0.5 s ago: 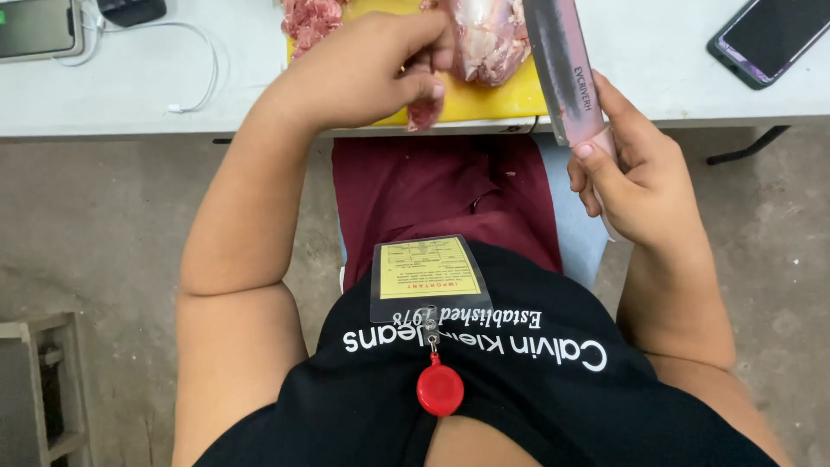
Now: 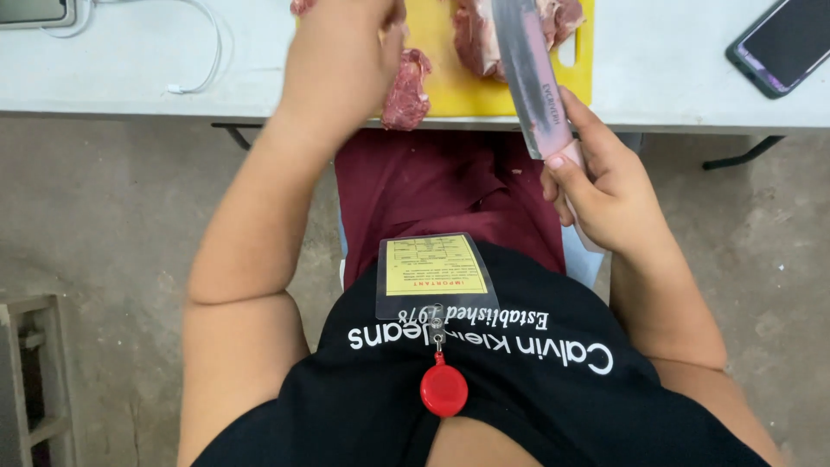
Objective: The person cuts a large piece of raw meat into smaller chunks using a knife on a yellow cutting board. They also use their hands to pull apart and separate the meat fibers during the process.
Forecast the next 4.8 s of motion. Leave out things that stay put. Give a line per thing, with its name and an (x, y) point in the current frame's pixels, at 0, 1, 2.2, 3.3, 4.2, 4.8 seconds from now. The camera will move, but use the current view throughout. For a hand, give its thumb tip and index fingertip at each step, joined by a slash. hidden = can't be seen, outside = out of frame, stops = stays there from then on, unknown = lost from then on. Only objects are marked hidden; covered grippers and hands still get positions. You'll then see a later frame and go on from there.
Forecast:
pink-handled kitchen knife: (539, 97) (520, 91) (452, 74) (433, 73) (452, 146) (423, 111)
small slab of raw meat: (407, 88) hidden (415, 50) (423, 29) (409, 30) (394, 32)
thin strip of raw meat: hidden hidden hidden hidden (380, 45) (359, 86)
right hand: (558, 157)/(562, 88) (537, 150)/(549, 78) (459, 113)/(468, 42) (442, 113)/(447, 40) (487, 200)/(469, 134) (467, 175)/(447, 104)

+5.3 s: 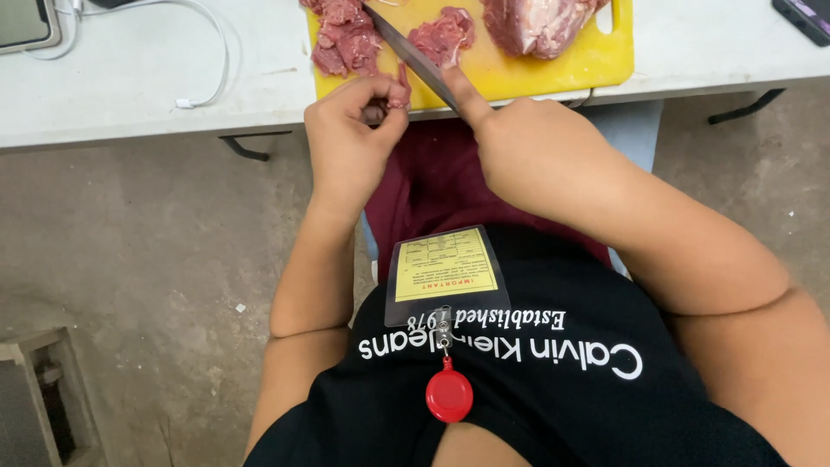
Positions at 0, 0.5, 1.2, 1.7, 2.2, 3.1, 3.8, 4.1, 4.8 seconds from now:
pink-handled kitchen knife: (432, 75) (451, 69) (543, 59) (478, 83) (456, 76) (465, 85) (460, 68) (460, 71) (499, 68)
small slab of raw meat: (442, 35) (466, 59) (486, 47) (486, 47) (486, 47) (486, 47) (486, 47) (486, 47) hidden
thin strip of raw meat: (399, 91) (379, 100) (397, 41) (422, 54) (442, 80) (410, 86) (422, 81) (429, 93) (387, 60)
left hand: (399, 108)/(410, 106) (359, 89)/(363, 88) (387, 27)/(397, 27) (408, 57)/(412, 41) (439, 80)/(436, 79) (393, 103)/(401, 84) (419, 82)/(400, 109) (430, 92)/(420, 122) (377, 67)/(367, 36)
right hand: (512, 149)/(451, 68) (493, 131)/(472, 47) (550, 104)/(557, 16) (501, 144)/(497, 60) (494, 131)/(468, 53) (514, 129)/(482, 62) (533, 136)/(482, 64) (537, 139)/(479, 64) (527, 99)/(502, 30)

